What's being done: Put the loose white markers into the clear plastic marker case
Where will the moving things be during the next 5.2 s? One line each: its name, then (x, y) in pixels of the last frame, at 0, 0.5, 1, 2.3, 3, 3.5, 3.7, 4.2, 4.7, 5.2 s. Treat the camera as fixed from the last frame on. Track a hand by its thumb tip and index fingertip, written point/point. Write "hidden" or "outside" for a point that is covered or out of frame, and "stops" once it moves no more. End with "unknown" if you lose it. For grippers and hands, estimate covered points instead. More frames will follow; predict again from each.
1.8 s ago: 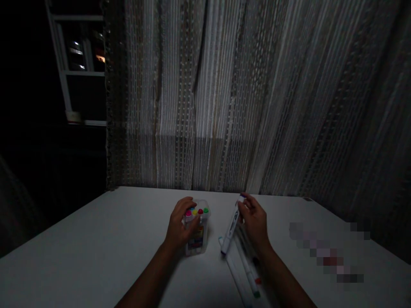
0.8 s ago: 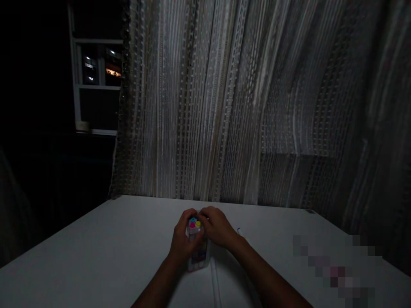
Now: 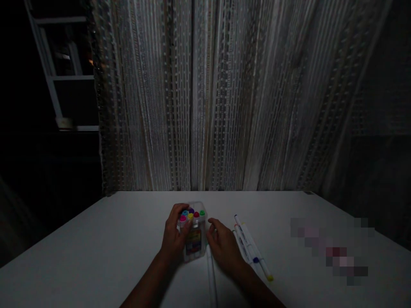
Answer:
white marker with turquoise cap: (212, 279) (212, 279) (212, 279) (212, 279) (214, 293) (217, 294) (218, 295) (222, 293) (218, 284) (218, 284)
left hand: (190, 219)/(189, 208) (191, 219)/(191, 210) (179, 215)/(185, 204) (174, 207)/(172, 208) (181, 214)/(183, 210) (192, 219)/(187, 210) (192, 219)/(188, 210) (193, 221)/(196, 210) (193, 220)/(195, 209) (191, 219)/(191, 207)
right hand: (210, 231)/(206, 220) (207, 237)/(201, 226) (209, 238)/(203, 226) (211, 239)/(205, 228) (209, 254)/(209, 242) (209, 258)/(210, 246) (210, 259)/(210, 247) (211, 257)/(209, 245) (213, 209)/(202, 200) (206, 212)/(196, 212)

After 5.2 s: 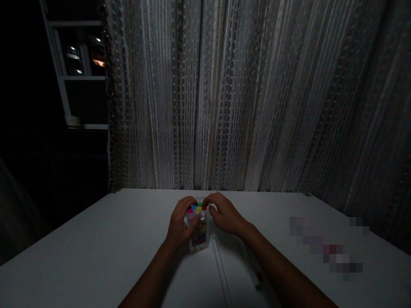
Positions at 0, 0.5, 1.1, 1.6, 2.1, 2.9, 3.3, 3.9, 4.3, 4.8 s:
white marker with turquoise cap: (221, 271) (221, 274) (229, 272) (229, 272) (229, 272) (228, 271) (219, 240) (207, 201) (204, 189) (200, 200)
right hand: (212, 208)/(202, 207) (215, 237)/(216, 234) (219, 207)/(211, 201) (210, 207)/(201, 206) (210, 214)/(201, 211) (225, 256)/(225, 253) unknown

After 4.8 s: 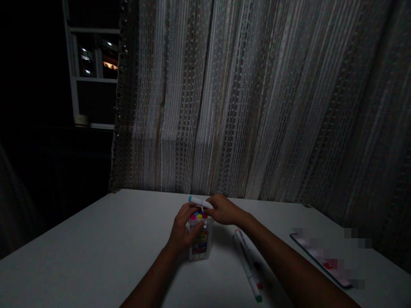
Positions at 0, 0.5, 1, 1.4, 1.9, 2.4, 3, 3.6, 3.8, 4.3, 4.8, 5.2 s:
white marker with turquoise cap: (206, 204) (215, 188) (210, 206) (209, 203) (202, 206) (208, 203) (210, 199) (206, 201) (210, 194) (212, 201) (212, 203) (210, 210)
right hand: (206, 211)/(205, 215) (209, 193)/(211, 200) (212, 213)/(209, 217) (213, 210)/(208, 212) (202, 213)/(200, 213) (211, 210)/(207, 213) (210, 207)/(210, 211) (207, 209)/(204, 214) (206, 198)/(207, 205) (202, 202)/(206, 206) (203, 208)/(206, 205) (205, 207)/(205, 210)

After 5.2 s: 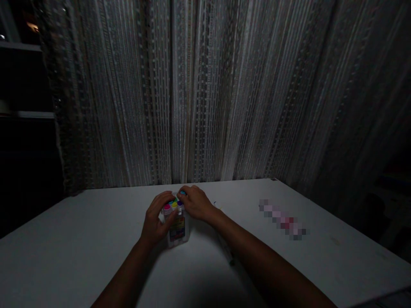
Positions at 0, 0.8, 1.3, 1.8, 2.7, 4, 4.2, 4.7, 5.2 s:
white marker with green cap: (226, 250) (226, 250) (226, 250) (226, 250) (226, 250) (223, 247) (223, 241) (184, 172) (162, 195)
right hand: (177, 193)/(178, 197) (220, 195)/(216, 198) (218, 211)/(216, 214) (214, 219)/(214, 216) (214, 220)/(213, 215) (208, 226)/(210, 223) (209, 223)/(209, 222) (194, 157)/(196, 151) (164, 188)/(162, 189)

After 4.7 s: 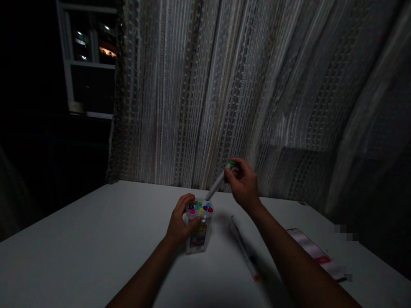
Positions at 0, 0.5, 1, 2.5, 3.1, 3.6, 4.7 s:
white marker with green cap: (218, 181) (191, 199) hidden (193, 207) stops
white marker with orange cap: (245, 252) (245, 252) (245, 252) (243, 252) (241, 233) (239, 207) (204, 182)
left hand: (200, 215)/(196, 199) (200, 215)/(196, 197) (200, 214)/(198, 202) (202, 214)/(197, 207) (201, 214)/(196, 207) (201, 214)/(197, 206) (200, 214)/(194, 202)
right hand: (227, 167)/(228, 162) (192, 192)/(189, 193) (191, 203)/(191, 207) (235, 233)/(238, 232) (238, 217)/(239, 220) (246, 196)/(252, 189) (211, 168)/(208, 161)

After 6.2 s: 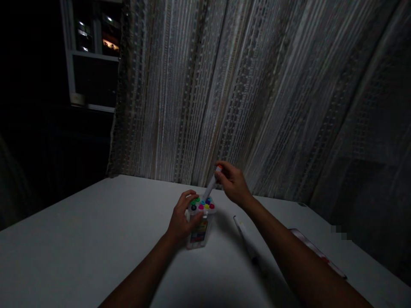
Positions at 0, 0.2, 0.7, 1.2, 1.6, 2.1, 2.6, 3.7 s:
white marker with orange cap: (211, 184) (213, 182) (214, 182) (209, 193) (209, 192) (209, 192) (207, 192) (195, 194)
right hand: (217, 172)/(212, 166) (219, 170)/(214, 163) (219, 169)/(215, 163) (208, 188)/(203, 188) (209, 188)/(204, 188) (209, 188)/(204, 188) (209, 185)/(203, 183) (196, 191)/(192, 190)

